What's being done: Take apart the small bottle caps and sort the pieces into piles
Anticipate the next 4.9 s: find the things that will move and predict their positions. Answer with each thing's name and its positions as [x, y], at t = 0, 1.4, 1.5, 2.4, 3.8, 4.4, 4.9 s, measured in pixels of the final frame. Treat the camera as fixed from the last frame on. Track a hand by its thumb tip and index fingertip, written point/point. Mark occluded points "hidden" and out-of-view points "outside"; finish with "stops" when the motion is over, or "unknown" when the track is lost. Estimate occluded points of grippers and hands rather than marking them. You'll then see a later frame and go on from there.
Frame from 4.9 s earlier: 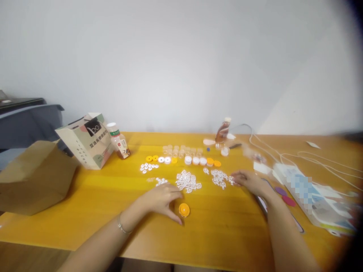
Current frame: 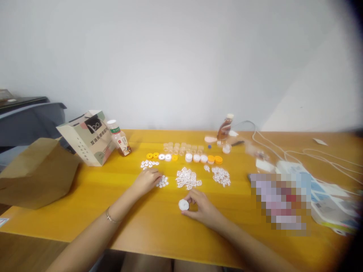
left hand: [161, 176]/[161, 178] [188, 204]/[186, 205] [184, 199]/[182, 199] [163, 178]/[160, 180] [183, 198]/[182, 199] [146, 174]/[145, 176] [146, 179]/[150, 179]

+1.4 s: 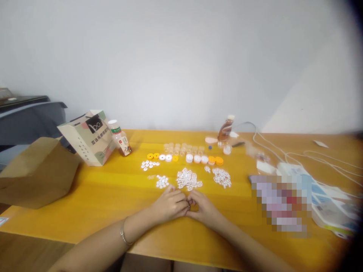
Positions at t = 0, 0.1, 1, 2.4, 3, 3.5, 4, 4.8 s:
white round inner cap: [186, 207] [186, 207] [185, 205] [185, 205] [185, 204] [185, 205] [187, 204] [176, 157]
left hand: [189, 206]/[187, 206] [184, 200]/[183, 200] [164, 178]/[161, 181] [183, 199]/[183, 200] [146, 175]/[145, 177] [147, 180]/[150, 180] [182, 210]/[187, 208] [176, 158]/[176, 161]
right hand: [185, 211]/[189, 207] [185, 212]/[188, 206] [185, 212]/[187, 205] [185, 212]/[187, 205] [185, 212]/[187, 206] [186, 211]/[186, 205] [188, 209]/[185, 202] [196, 188]/[193, 186]

